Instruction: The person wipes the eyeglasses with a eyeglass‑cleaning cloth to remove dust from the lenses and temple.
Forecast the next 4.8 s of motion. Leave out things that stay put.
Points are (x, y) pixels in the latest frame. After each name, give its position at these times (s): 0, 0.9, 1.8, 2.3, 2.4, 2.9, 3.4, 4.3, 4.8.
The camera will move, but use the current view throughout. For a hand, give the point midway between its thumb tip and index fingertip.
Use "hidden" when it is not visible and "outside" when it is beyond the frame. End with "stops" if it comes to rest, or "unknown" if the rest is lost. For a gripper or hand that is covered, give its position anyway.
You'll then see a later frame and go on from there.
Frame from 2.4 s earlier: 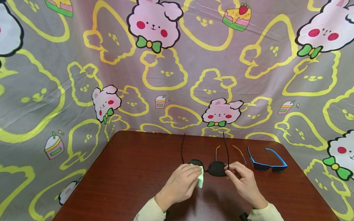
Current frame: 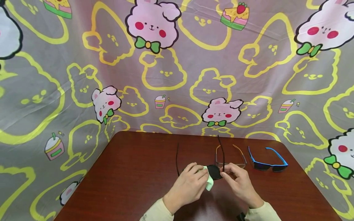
black sunglasses: (202, 173) (201, 171) (202, 171) (199, 173) (200, 173) (200, 173) (200, 173) (198, 175) (204, 180)

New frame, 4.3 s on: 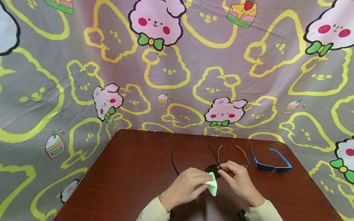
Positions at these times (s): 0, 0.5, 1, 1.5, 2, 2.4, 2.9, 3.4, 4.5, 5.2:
black sunglasses: (201, 176) (207, 182) (215, 185) (215, 185) (217, 188) (218, 190) (218, 190) (217, 198) (219, 200) (221, 201)
light green cleaning cloth: (212, 183) (210, 178) (207, 175) (206, 173) (207, 174) (207, 179) (208, 179) (207, 181) (202, 181) (200, 180)
left hand: (212, 185) (210, 181) (207, 179) (207, 178) (206, 179) (209, 180) (210, 176) (209, 176) (204, 176) (201, 175)
right hand: (218, 171) (218, 172) (217, 174) (216, 177) (217, 177) (215, 178) (213, 179) (213, 180) (215, 182) (218, 183)

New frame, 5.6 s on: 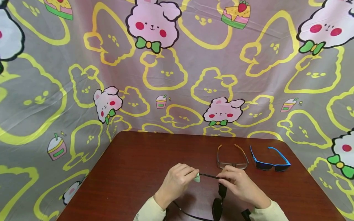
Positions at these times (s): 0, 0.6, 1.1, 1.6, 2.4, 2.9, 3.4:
black sunglasses: (220, 198) (221, 199) (225, 200) (228, 201) (234, 203) (236, 205) (238, 206)
light green cleaning cloth: (197, 177) (195, 177) (192, 177) (190, 179) (184, 180) (177, 178) hidden
left hand: (198, 173) (196, 172) (193, 173) (191, 175) (182, 177) (175, 175) unknown
right hand: (218, 180) (219, 179) (222, 179) (225, 181) (236, 181) (245, 183) (252, 191)

